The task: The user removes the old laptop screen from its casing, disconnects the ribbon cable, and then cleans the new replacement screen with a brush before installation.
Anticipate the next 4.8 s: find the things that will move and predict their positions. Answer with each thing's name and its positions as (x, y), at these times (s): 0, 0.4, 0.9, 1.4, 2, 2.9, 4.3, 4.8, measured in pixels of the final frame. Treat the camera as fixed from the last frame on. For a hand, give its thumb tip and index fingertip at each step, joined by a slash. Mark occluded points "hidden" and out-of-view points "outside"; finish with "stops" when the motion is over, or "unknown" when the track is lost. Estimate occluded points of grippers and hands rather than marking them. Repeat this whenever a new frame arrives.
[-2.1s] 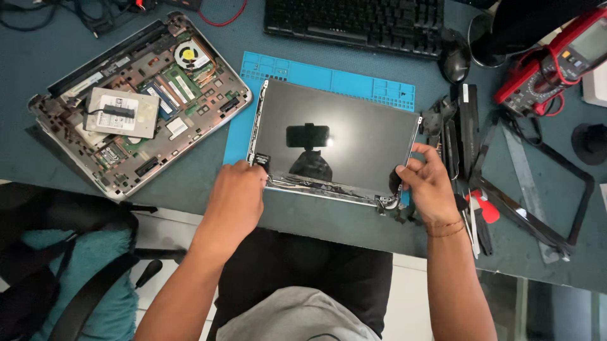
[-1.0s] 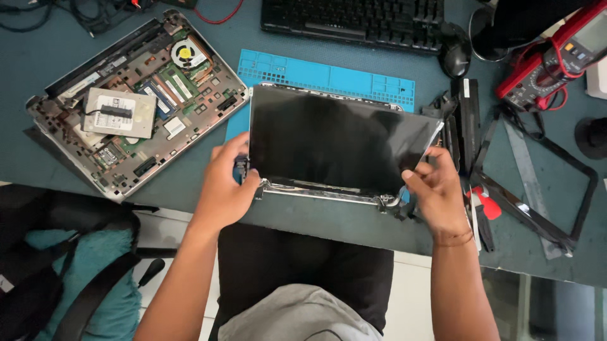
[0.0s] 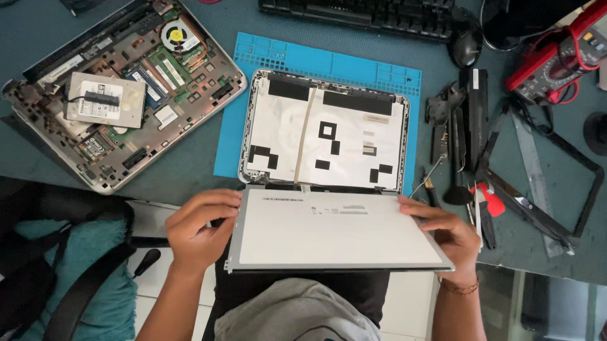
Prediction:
laptop LCD panel: (332, 229) (330, 239) (329, 240) (328, 241) (327, 241) (326, 237) (317, 230) (317, 234)
left hand: (239, 215)/(236, 218) (239, 227)/(238, 226) (242, 233)/(242, 225) (244, 234)/(243, 225) (249, 223)/(246, 223) (250, 219)/(245, 217) (247, 222)/(225, 202) (239, 282)/(226, 214)
right hand: (417, 258)/(424, 235) (413, 245)/(420, 249) (409, 244)/(411, 243) (418, 244)/(407, 242) (326, 188)/(310, 184) (323, 206)/(294, 210) (416, 263)/(406, 246) (411, 256)/(402, 248)

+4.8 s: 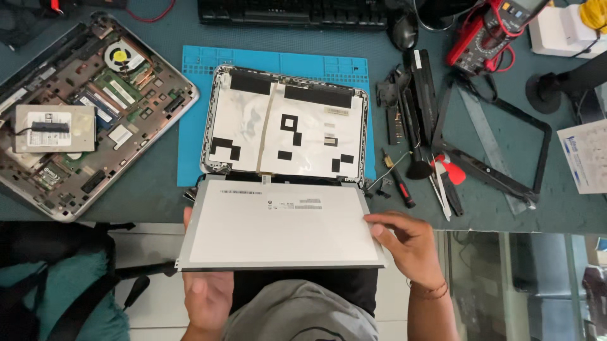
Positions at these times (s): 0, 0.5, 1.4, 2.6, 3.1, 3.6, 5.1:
black cleaning brush: (413, 134) (412, 132) (510, 174) (374, 214) (287, 228) (290, 227) (229, 184)
left hand: (203, 281)/(189, 220) (225, 259)/(190, 218) (225, 257)/(191, 222) (230, 258)/(197, 225) (231, 259)/(198, 226) (199, 264)/(199, 227) (175, 269)/(199, 225)
right hand: (375, 231)/(367, 226) (418, 172)/(424, 160) (475, 185)/(474, 176) (345, 229)/(335, 221) (280, 232)/(257, 232) (266, 260)/(253, 261) (201, 203)/(195, 197)

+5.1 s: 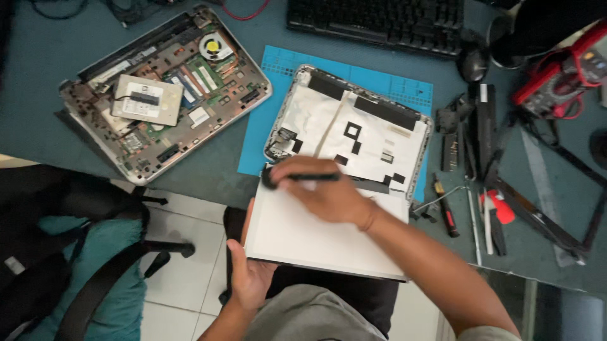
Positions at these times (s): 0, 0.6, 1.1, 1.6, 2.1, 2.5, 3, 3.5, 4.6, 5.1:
black cleaning brush: (301, 177) (350, 185) (419, 165) (419, 175) (453, 182) (439, 205) (427, 240) (453, 292) (368, 240) (349, 265)
left hand: (231, 246)/(254, 210) (240, 241)/(255, 205) (242, 241)/(255, 204) (244, 239)/(256, 203) (244, 240)/(255, 204) (244, 240)/(256, 204) (247, 240)/(259, 201) (245, 239)/(255, 204) (239, 236)/(256, 204) (238, 235)/(256, 202)
right hand: (281, 188)/(274, 183) (328, 199)/(318, 198) (395, 172)/(388, 174) (396, 185)/(389, 185) (430, 187)/(419, 194) (417, 213)/(409, 212) (408, 251)/(396, 248) (428, 325)/(411, 316) (347, 249)/(336, 251) (322, 293)/(321, 292)

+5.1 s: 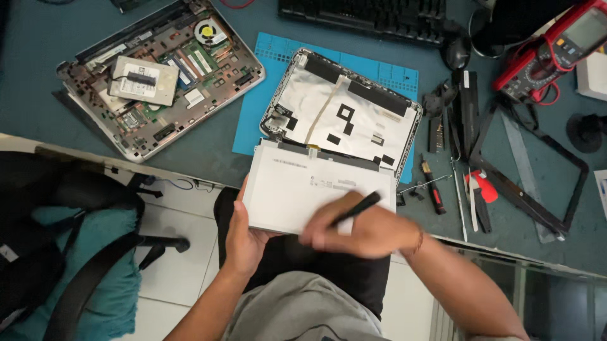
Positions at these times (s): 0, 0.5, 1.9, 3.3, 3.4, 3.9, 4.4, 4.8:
black cleaning brush: (338, 222) (305, 219) (426, 155) (480, 170) (490, 163) (455, 72) (440, 80) (369, 36)
left hand: (233, 206)/(250, 178) (228, 209)/(248, 180) (239, 205)/(257, 175) (284, 215)/(250, 169) (282, 211)/(251, 168) (279, 208)/(250, 168) stops
right hand: (312, 246)/(312, 247) (282, 244)/(283, 245) (367, 198)/(344, 194) (461, 193)/(465, 185) (470, 188)/(476, 187) (419, 95)/(426, 92) (404, 109)/(394, 108) (346, 65)/(342, 56)

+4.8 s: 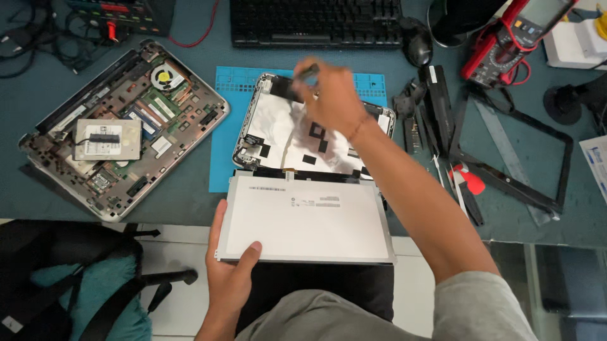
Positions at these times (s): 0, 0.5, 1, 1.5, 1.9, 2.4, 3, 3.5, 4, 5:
laptop LCD panel: (304, 219) (303, 218) (304, 217) (306, 214) (307, 214) (311, 201) (310, 204) (319, 173) (311, 214) (316, 194)
black cleaning brush: (302, 80) (309, 73) (387, 67) (443, 179) (444, 178) hidden hidden (433, 172) stops
left hand: (256, 246)/(222, 209) (255, 245)/(222, 209) (256, 245)/(222, 209) (272, 261)/(222, 208) (276, 262)/(241, 231) (271, 242)/(241, 211) (280, 256)/(247, 222) (279, 178)/(246, 166) (277, 272)/(247, 233) (282, 238)/(253, 214)
right hand: (301, 91)/(295, 84) (300, 87)/(302, 80) (388, 60)/(387, 62) (449, 196)/(453, 175) (449, 191)/(450, 181) (386, 130)/(388, 107) (390, 131)/(395, 105) (400, 193)/(402, 180) (394, 225)/(393, 218) (402, 202)/(388, 200)

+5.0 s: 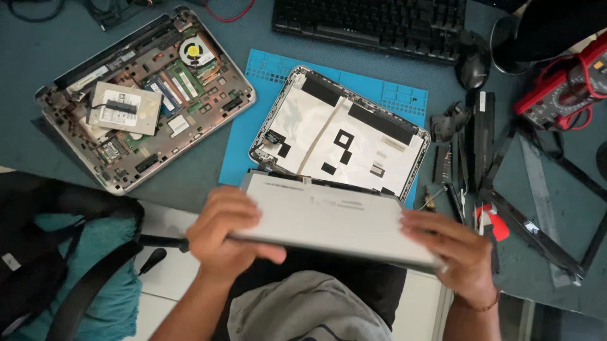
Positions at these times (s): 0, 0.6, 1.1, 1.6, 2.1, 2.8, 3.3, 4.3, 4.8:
laptop LCD panel: (330, 217) (353, 158) (352, 155) (347, 189) (326, 224) (321, 233) stops
left hand: (285, 263)/(259, 227) (299, 149)/(252, 91) (307, 203)/(294, 182) (302, 203)/(294, 193) (268, 238)/(250, 200) (254, 233)/(253, 228) (254, 234)/(252, 228) (264, 246)/(252, 225) (263, 243)/(253, 222)
right hand: (420, 240)/(406, 239) (422, 187)/(427, 203) (424, 191)/(440, 214) (421, 210)/(418, 207) (404, 257)/(401, 245) (363, 208)/(348, 199) (320, 206)/(302, 201) (391, 107)/(399, 117) (363, 102)/(362, 98)

